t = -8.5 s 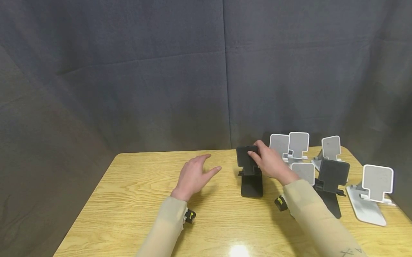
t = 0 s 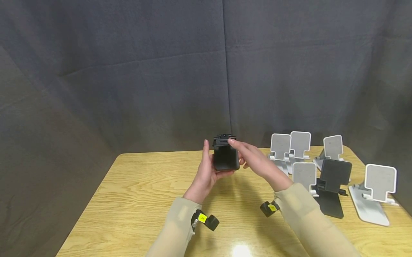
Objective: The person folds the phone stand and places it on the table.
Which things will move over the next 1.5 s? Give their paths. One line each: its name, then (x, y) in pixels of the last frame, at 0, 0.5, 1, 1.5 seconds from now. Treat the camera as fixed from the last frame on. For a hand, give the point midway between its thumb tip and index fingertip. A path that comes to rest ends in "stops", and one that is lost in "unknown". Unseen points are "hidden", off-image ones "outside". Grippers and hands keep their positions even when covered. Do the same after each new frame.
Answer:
right hand: (231, 146) (230, 151) (230, 152) (229, 154)

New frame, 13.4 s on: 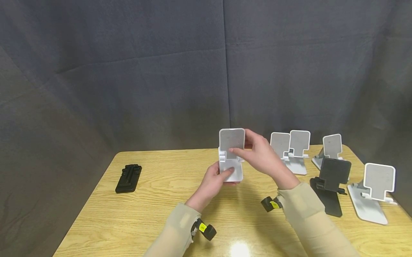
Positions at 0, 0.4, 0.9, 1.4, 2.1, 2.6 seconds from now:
right hand: (231, 143) (231, 146) (231, 145) (233, 144) (230, 142) (238, 127)

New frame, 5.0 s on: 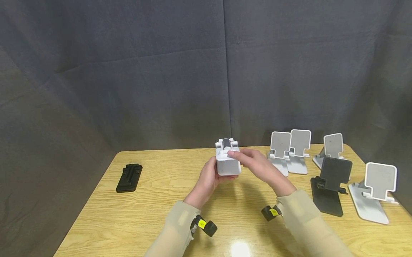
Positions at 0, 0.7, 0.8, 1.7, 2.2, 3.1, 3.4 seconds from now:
white folding phone stand: (228, 158) (227, 158) (227, 158) (226, 158) (226, 158) (218, 158) (213, 156)
left hand: (226, 153) (223, 149) (223, 150) (224, 156) (225, 157) (217, 156) (212, 156)
right hand: (231, 151) (231, 154) (231, 155) (229, 162) (229, 163) (237, 159) (245, 155)

